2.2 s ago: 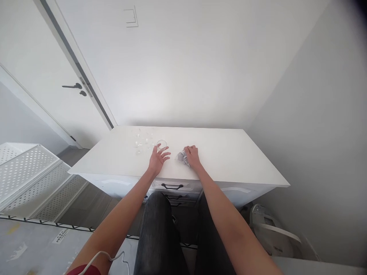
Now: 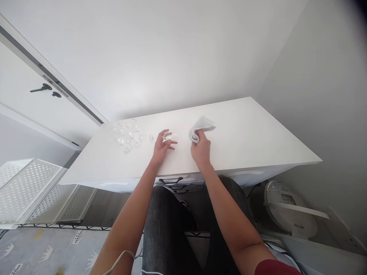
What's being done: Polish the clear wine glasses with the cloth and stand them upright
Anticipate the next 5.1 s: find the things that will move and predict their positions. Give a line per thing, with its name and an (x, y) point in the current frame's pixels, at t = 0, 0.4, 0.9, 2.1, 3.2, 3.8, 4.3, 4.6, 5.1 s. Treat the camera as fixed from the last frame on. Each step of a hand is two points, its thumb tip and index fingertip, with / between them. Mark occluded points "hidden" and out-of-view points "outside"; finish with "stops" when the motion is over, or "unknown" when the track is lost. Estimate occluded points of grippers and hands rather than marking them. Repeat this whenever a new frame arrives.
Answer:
light grey cloth: (200, 128) (179, 145) (179, 141) (179, 143) hidden (190, 136) (199, 131) (185, 139) (178, 137)
clear wine glass: (167, 138) (172, 142) (171, 141) (171, 141) (173, 139) (181, 142) (176, 136) (174, 137) (177, 140)
left hand: (171, 140)/(169, 130) (174, 143)/(177, 136) (176, 144)/(176, 135) (177, 147)/(175, 135) (173, 142)/(175, 134) (177, 146)/(178, 142) (175, 144)/(175, 152) (174, 144)/(174, 150) (177, 151)/(177, 157)
right hand: (194, 141)/(192, 133) (176, 151)/(181, 127) (181, 148)/(178, 130) (183, 138)/(186, 143) unknown

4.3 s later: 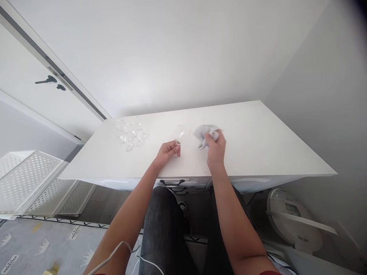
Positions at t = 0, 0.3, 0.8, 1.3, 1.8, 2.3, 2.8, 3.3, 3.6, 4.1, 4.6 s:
light grey cloth: (206, 134) (190, 140) (183, 139) (191, 137) (187, 138) (181, 140) (186, 139) (179, 145) (198, 133) (206, 134) (184, 134)
clear wine glass: (181, 137) (178, 137) (181, 142) (187, 143) (184, 144) (181, 143) (181, 140) (181, 146) (188, 141) (182, 137) (178, 140)
left hand: (179, 146)/(179, 154) (178, 145)/(178, 152) (181, 153)/(180, 159) (182, 155)/(179, 160) (183, 155)/(179, 159) (181, 155)/(178, 160) (179, 150)/(177, 158) (183, 156)/(177, 161) (183, 155)/(182, 160) (179, 148)/(179, 155) (179, 150)/(178, 156)
right hand: (208, 131)/(210, 137) (195, 138)/(196, 129) (186, 141)/(186, 131) (190, 134)/(191, 136) (182, 139)/(189, 133) (175, 144)/(185, 135) (183, 139)/(180, 146) (178, 147)/(180, 136) (197, 133)/(193, 134) (202, 133)/(200, 133) (179, 139)/(176, 148)

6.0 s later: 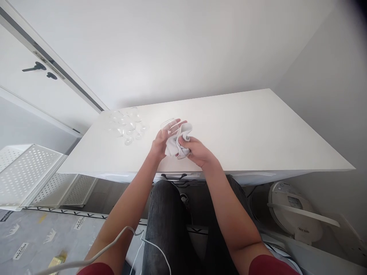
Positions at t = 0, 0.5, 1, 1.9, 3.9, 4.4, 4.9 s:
light grey cloth: (179, 141) (179, 143) (186, 139) (190, 130) (177, 149) (197, 129) (203, 132)
clear wine glass: (170, 131) (169, 131) (166, 134) (171, 131) (171, 124) (165, 119) (213, 148)
left hand: (164, 129)/(180, 124) (176, 130)/(174, 128) (184, 144)/(173, 129) (185, 134)/(173, 120) (170, 121)/(180, 117) (175, 128)/(169, 111) (208, 153)/(201, 135)
right hand: (177, 136)/(175, 142) (176, 141)/(177, 145) (192, 125)/(180, 131) (191, 129)/(185, 128) (174, 141)/(175, 149) (206, 123)/(194, 125) unknown

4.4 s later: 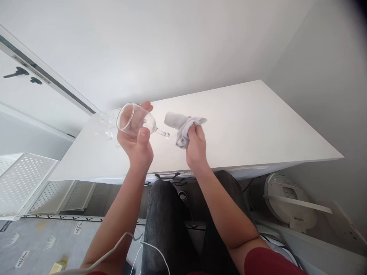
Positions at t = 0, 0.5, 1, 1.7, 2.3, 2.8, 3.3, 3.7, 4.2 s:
light grey cloth: (183, 128) (191, 130) (197, 133) (201, 158) (222, 142) (237, 129) (236, 130) (236, 129) (235, 126)
clear wine glass: (139, 122) (189, 151) (173, 123) (188, 125) (231, 105) (248, 94) (244, 93) stops
clear wine glass: (114, 136) (114, 136) (114, 136) (114, 136) (114, 136) (114, 136) (114, 136) (114, 136) (112, 146)
left hand: (152, 131)/(148, 111) (193, 153)/(186, 135) (184, 126)/(175, 117) (198, 125)/(189, 118) (175, 145)/(177, 139) (176, 144)/(177, 139) (151, 148)/(152, 150) (115, 140)/(106, 143) (112, 142)/(113, 140)

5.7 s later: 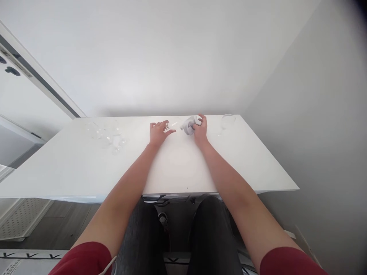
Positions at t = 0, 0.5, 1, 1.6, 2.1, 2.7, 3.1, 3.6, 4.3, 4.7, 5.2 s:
light grey cloth: hidden (189, 119) (187, 118) (181, 133) (179, 127) (181, 125) (185, 124) (184, 124) (183, 126) (180, 125) (189, 116)
clear wine glass: (171, 126) (175, 129) (175, 128) (178, 134) (177, 128) (179, 126) (182, 126) (182, 126) (180, 126) (178, 126) (170, 116)
left hand: (176, 129)/(170, 123) (177, 132)/(171, 127) (175, 132)/(171, 128) (178, 138)/(173, 134) (179, 132)/(172, 129) (180, 131)/(174, 130) (181, 130)/(174, 135) (180, 130)/(173, 134) (181, 131)/(174, 136) (179, 131)/(173, 130) (168, 120)/(170, 127)

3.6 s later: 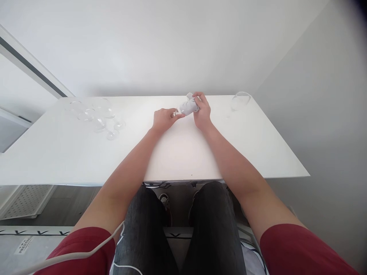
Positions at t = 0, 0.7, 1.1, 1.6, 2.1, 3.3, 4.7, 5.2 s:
light grey cloth: (189, 105) (188, 107) (184, 107) (195, 96) (187, 99) (188, 101) (175, 107) (183, 106)
clear wine glass: (185, 108) (183, 109) (181, 109) (171, 96) (177, 99) (183, 102) (171, 104) (180, 105)
left hand: (183, 114)/(175, 118) (185, 114)/(177, 120) (182, 115)/(175, 113) (170, 100)/(172, 110) (172, 100)/(177, 111) (178, 105)/(179, 116) (174, 102)/(177, 109) (175, 106)/(177, 101)
right hand: (197, 94)/(190, 94) (195, 95)/(189, 99) (191, 97)/(187, 99) (207, 93)/(205, 99) (190, 98)/(197, 89) (190, 95)/(183, 96) (170, 112)/(173, 99) (177, 104)/(176, 105)

